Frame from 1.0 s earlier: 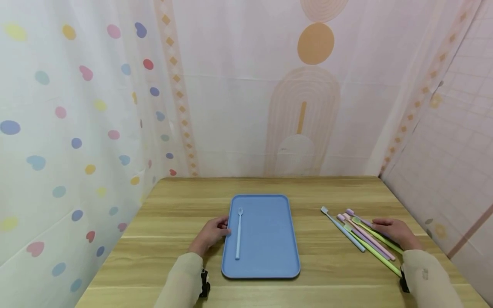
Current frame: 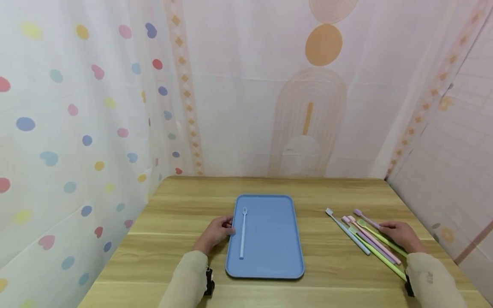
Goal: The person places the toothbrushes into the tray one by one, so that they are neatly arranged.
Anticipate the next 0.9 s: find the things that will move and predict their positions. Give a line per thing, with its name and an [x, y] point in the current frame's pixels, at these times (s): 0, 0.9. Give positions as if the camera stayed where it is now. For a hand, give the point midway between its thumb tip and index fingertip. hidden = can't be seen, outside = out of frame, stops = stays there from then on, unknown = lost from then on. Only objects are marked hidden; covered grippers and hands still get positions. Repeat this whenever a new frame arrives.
purple toothbrush: [381, 227] [374, 213]
right hand: [367, 224] [360, 211]

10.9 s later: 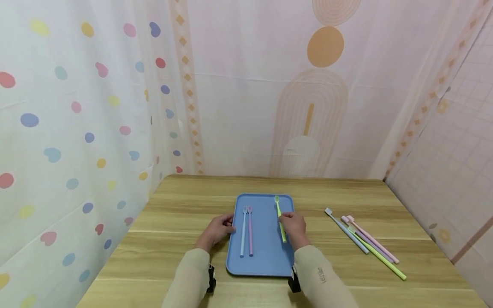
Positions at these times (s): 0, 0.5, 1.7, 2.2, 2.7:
yellow-green toothbrush: [280, 219] [267, 225] [256, 231] stops
right hand: [269, 217] [255, 222] [245, 227] [245, 224] [249, 217]

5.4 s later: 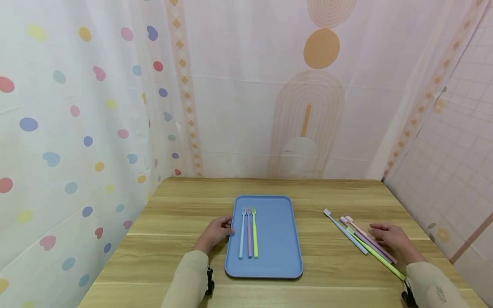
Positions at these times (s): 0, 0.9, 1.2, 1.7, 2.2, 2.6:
pink toothbrush: [371, 238] [370, 236] [370, 235] [376, 224] [342, 208] hidden
right hand: [356, 227] [352, 230] [353, 231] [357, 217] [326, 202] unknown

